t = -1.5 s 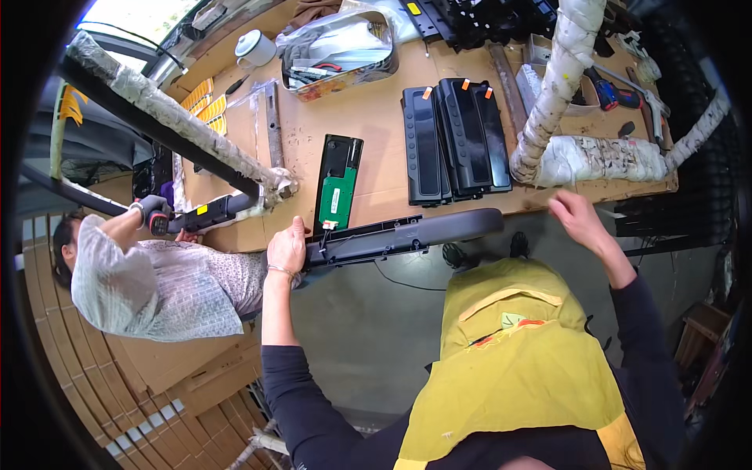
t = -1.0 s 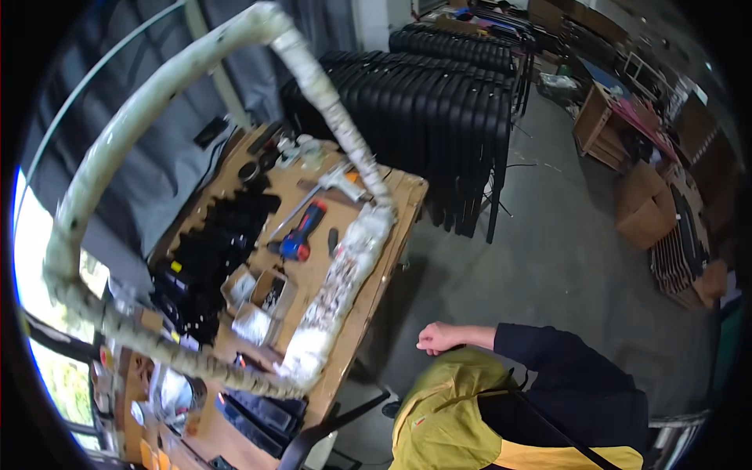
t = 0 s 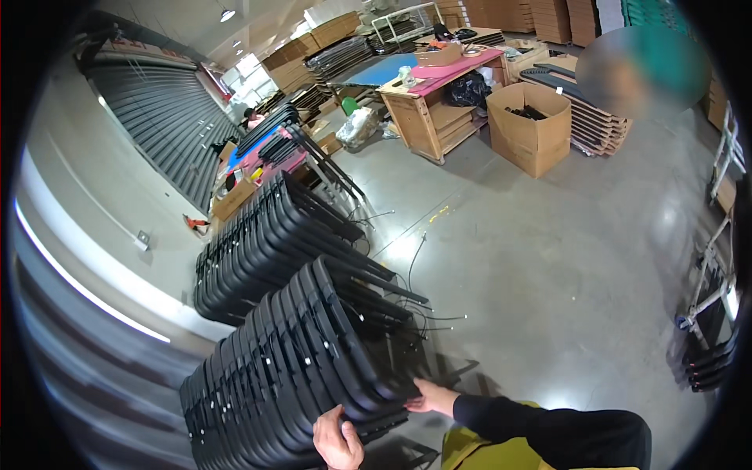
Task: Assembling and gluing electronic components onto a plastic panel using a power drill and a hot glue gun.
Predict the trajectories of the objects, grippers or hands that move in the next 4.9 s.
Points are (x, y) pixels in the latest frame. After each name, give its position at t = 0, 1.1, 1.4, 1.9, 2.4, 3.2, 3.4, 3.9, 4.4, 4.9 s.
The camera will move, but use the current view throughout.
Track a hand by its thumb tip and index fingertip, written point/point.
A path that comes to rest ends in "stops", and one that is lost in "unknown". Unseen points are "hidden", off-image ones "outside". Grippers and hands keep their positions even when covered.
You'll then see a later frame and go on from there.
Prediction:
black U-shaped handlebar frame: (358, 423) (422, 340) (427, 370) outside hidden hidden hidden outside hidden outside
left hand: (343, 418)/(338, 407) (436, 267)/(424, 275) (467, 292)/(453, 295) unknown
right hand: (413, 379)/(411, 393) (479, 392)/(476, 388) (475, 381)/(471, 386) (533, 312)/(510, 345) outside unknown

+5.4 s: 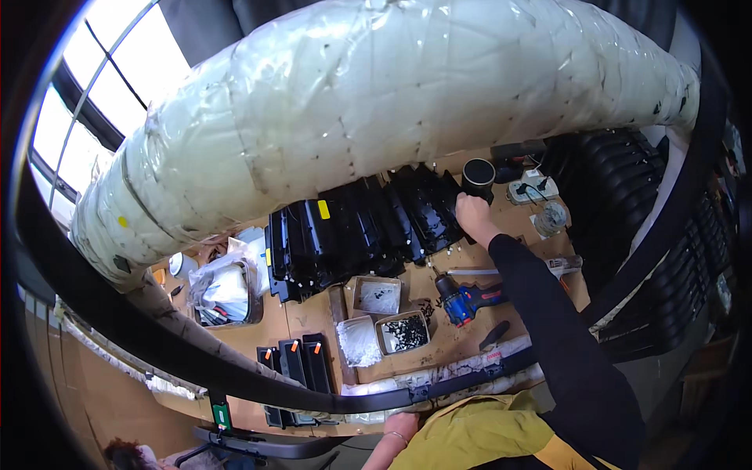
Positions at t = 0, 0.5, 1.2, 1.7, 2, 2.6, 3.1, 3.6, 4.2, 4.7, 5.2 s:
black plastic cover with yellow sticker: (456, 206) (455, 302) (476, 387) (467, 378) (467, 381) (463, 382) stops
blue and red cordless drill: (466, 301) (466, 301) (466, 301) (466, 301) (466, 301) (466, 301) (466, 301) (484, 306) (479, 305) (516, 340) (546, 376)
left hand: (419, 420)/(414, 422) (427, 341)/(432, 317) (474, 401)/(467, 370) (459, 395)/(454, 362) (458, 398)/(459, 363) (461, 398)/(451, 364) (465, 395)/(457, 366) (472, 396)/(460, 364) (457, 360)/(450, 361) (440, 334)/(462, 334) (454, 300)/(445, 291)
right hand: (462, 204)/(465, 206) (482, 338)/(478, 347) (521, 377)/(548, 363) (496, 417)/(496, 418) (495, 418)/(496, 420) (503, 393)/(510, 384) (482, 304)/(473, 285) (480, 321)/(482, 322) (472, 321)/(476, 320) (512, 362)/(508, 354) (535, 393)/(534, 373)

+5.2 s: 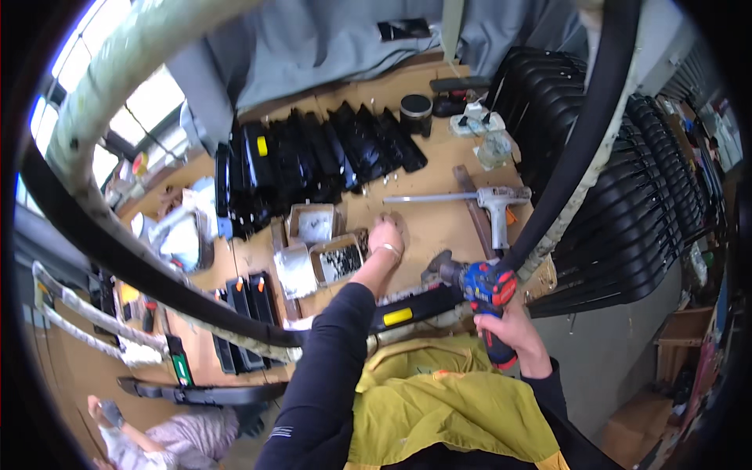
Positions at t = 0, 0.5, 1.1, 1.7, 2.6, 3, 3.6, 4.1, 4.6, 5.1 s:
blue and red cordless drill: (488, 296) (509, 311) (484, 331) (501, 327) (474, 280) (468, 272) (461, 278) (467, 271) (419, 226) (461, 297)
small black screw: hidden (402, 318) (408, 342) (425, 336) hidden hidden hidden hidden hidden hidden
left hand: (397, 229)/(387, 220) (395, 321)/(403, 312) (402, 345)/(411, 340) (421, 334)/(431, 330) (423, 323)/(413, 287) (424, 321)/(415, 287) (426, 322)/(417, 289) (425, 320)/(414, 288) (425, 318)/(412, 286) (380, 282)/(403, 286)
right hand: (478, 317)/(476, 295) (508, 353)/(492, 327) (496, 368)/(475, 339) (498, 362)/(490, 347) (481, 304)/(484, 303) (483, 303)/(485, 298) (481, 301)/(485, 301) (468, 297)/(463, 279) (411, 241)/(415, 240) (459, 328)/(452, 314)

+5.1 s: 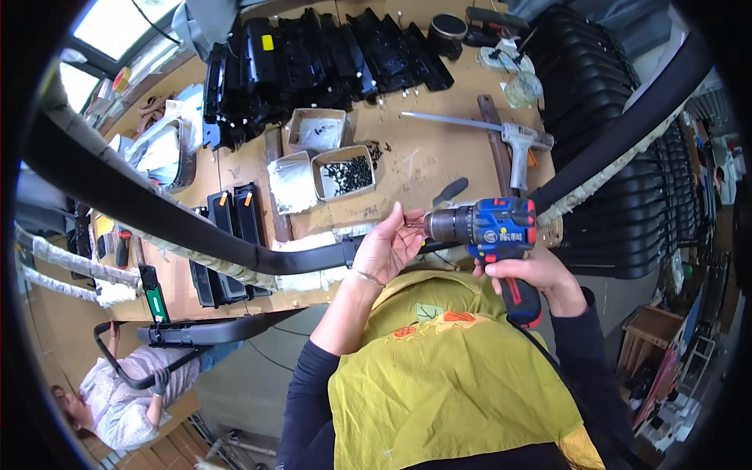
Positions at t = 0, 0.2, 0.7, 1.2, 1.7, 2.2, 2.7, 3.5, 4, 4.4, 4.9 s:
black plastic cover with yellow sticker: (405, 241) (405, 241) (405, 241) (405, 241) (405, 241) (388, 246) (397, 245) (398, 243) (400, 239) (401, 241) (411, 241)
blue and red cordless drill: (499, 235) (500, 251) (498, 267) (493, 270) (467, 243) (410, 233) (389, 226) (385, 231) (410, 211) (391, 222) (368, 220)
small black screw: (408, 224) (411, 234) (410, 244) (411, 245) (391, 244) hidden hidden hidden hidden hidden hidden
left hand: (393, 206)/(418, 214) (396, 229)/(413, 228) (396, 237)/(407, 236) (396, 237)/(409, 240) (379, 243)/(394, 236) (349, 248)/(339, 246) (352, 247)/(342, 244) (350, 245)/(343, 243) (347, 245)/(339, 243) (348, 246)/(340, 243) (353, 248)/(344, 245)
right hand: (487, 270)/(477, 253) (488, 284)/(479, 264) (483, 302)/(478, 277) (486, 297)/(486, 270) (462, 279)/(456, 264) (420, 264)/(414, 248) (399, 250)/(391, 238) (405, 252)/(402, 251) (416, 244)/(410, 235) (408, 255)/(404, 242) (400, 229)/(400, 226)

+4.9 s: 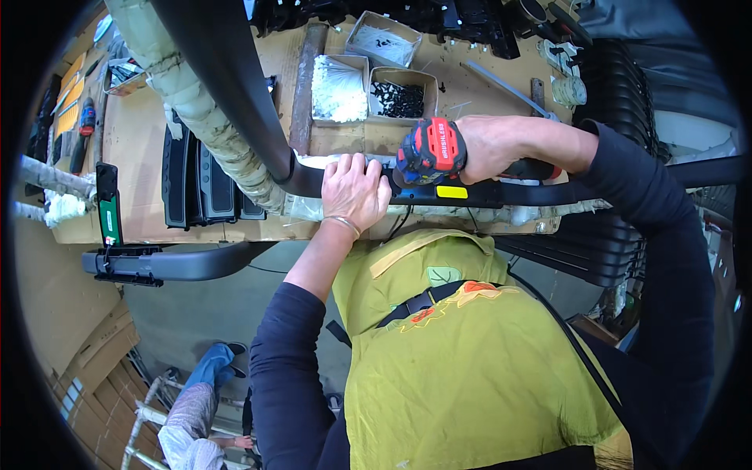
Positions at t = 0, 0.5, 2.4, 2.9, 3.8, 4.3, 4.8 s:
black U-shaped handlebar frame: (441, 190) (441, 190) (449, 184) (433, 182) (445, 239) (445, 245) (445, 266)
black plastic cover with yellow sticker: (444, 190) (436, 190) (445, 179) (433, 183) (443, 237) (444, 244) (445, 267)
blue and red cordless drill: (437, 155) (445, 164) (475, 112) stops
black panel with green circuit board: (179, 176) (179, 176) (179, 176) (179, 176) (179, 176) (183, 151) (133, 208)
left hand: (384, 182)/(373, 175) (381, 179)/(371, 172) (292, 357)/(289, 360) (307, 296)/(293, 299) (310, 258)/(306, 256) (198, 163)/(158, 165) (154, 199)/(142, 199)
right hand: (466, 176)/(462, 172) (469, 195)/(473, 185) unknown

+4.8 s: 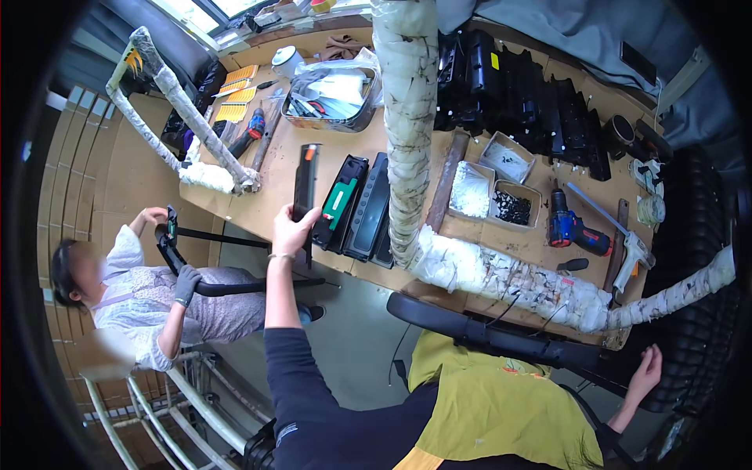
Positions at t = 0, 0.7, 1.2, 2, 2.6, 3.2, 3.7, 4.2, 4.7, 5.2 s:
black panel with green circuit board: (305, 200) (571, 290) (531, 267) (516, 263) (512, 270) (509, 280) (504, 287) stops
left hand: (323, 205)/(309, 199) (528, 338)/(535, 315) (526, 250)/(506, 253) (508, 245)/(489, 251) (504, 254)/(487, 259) (505, 263)/(487, 266) (503, 275)/(485, 276) (507, 274)/(488, 274) stops
right hand: (647, 359)/(650, 352) (599, 300)/(595, 285) (580, 301)/(580, 302) (555, 294)/(556, 293) (539, 302)/(551, 287) (540, 289)/(538, 292) (523, 288)/(524, 294) stops

